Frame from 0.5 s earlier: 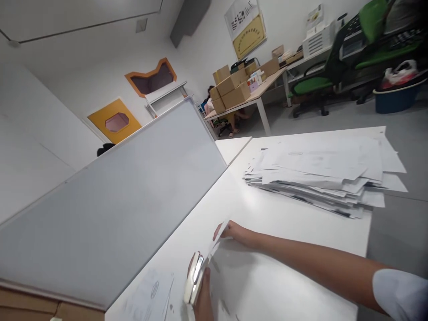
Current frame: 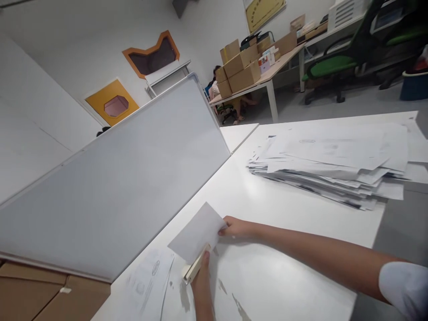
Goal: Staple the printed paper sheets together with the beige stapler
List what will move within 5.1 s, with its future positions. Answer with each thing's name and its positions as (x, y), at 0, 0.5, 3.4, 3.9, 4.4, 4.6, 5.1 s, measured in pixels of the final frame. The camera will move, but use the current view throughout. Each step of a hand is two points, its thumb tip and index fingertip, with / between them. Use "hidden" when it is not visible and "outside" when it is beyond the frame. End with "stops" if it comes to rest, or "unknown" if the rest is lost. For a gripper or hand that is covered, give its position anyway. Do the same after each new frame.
beige stapler: (197, 264) (193, 263) (191, 251) (181, 269) (176, 283) (175, 284) (178, 280)
printed paper sheet: hidden hidden hidden (141, 314) (141, 314) (141, 314) (151, 304)
left hand: (204, 249)/(197, 249) (201, 248)/(196, 248) (205, 242)/(197, 241) (186, 257)/(185, 255) (178, 267)/(173, 266) (177, 267)/(171, 266) (181, 264)/(176, 263)
right hand: (220, 237)/(214, 239) (219, 236)/(214, 241) (221, 203)/(214, 191) (210, 249)/(200, 238) (175, 281)/(172, 278) unknown

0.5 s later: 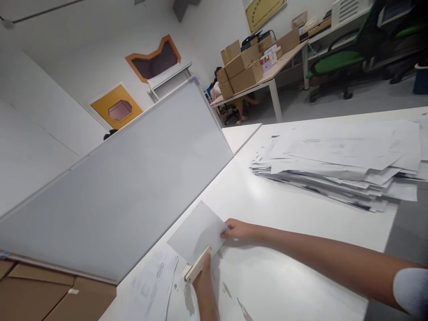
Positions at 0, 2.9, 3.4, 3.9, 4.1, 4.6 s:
beige stapler: (197, 265) (195, 253) (185, 271) (180, 285) (180, 286) (183, 282)
printed paper sheet: hidden hidden (146, 316) (146, 316) (146, 316) (156, 306)
left hand: (204, 250)/(200, 250) (208, 245)/(201, 243) (190, 259)/(189, 257) (182, 269)/(178, 268) (181, 269)/(175, 268) (185, 267)/(180, 265)
right hand: (223, 238)/(218, 243) (224, 205)/(217, 193) (214, 252)/(204, 240) (179, 283)/(177, 280) unknown

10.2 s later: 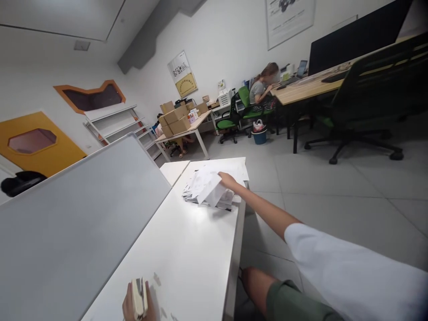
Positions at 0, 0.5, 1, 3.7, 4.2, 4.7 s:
printed paper sheet: (209, 186) (212, 177) (217, 178) (217, 178) hidden hidden
right hand: (216, 175)/(216, 175) (218, 169)/(217, 167) (202, 242)/(191, 242) unknown

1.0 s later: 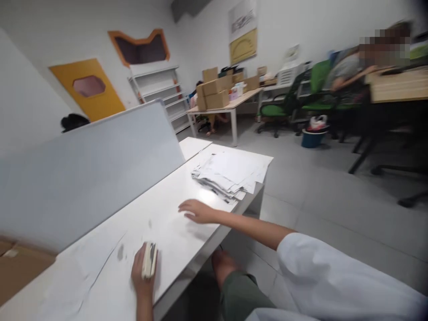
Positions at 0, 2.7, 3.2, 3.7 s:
beige stapler: (149, 260) hidden outside outside

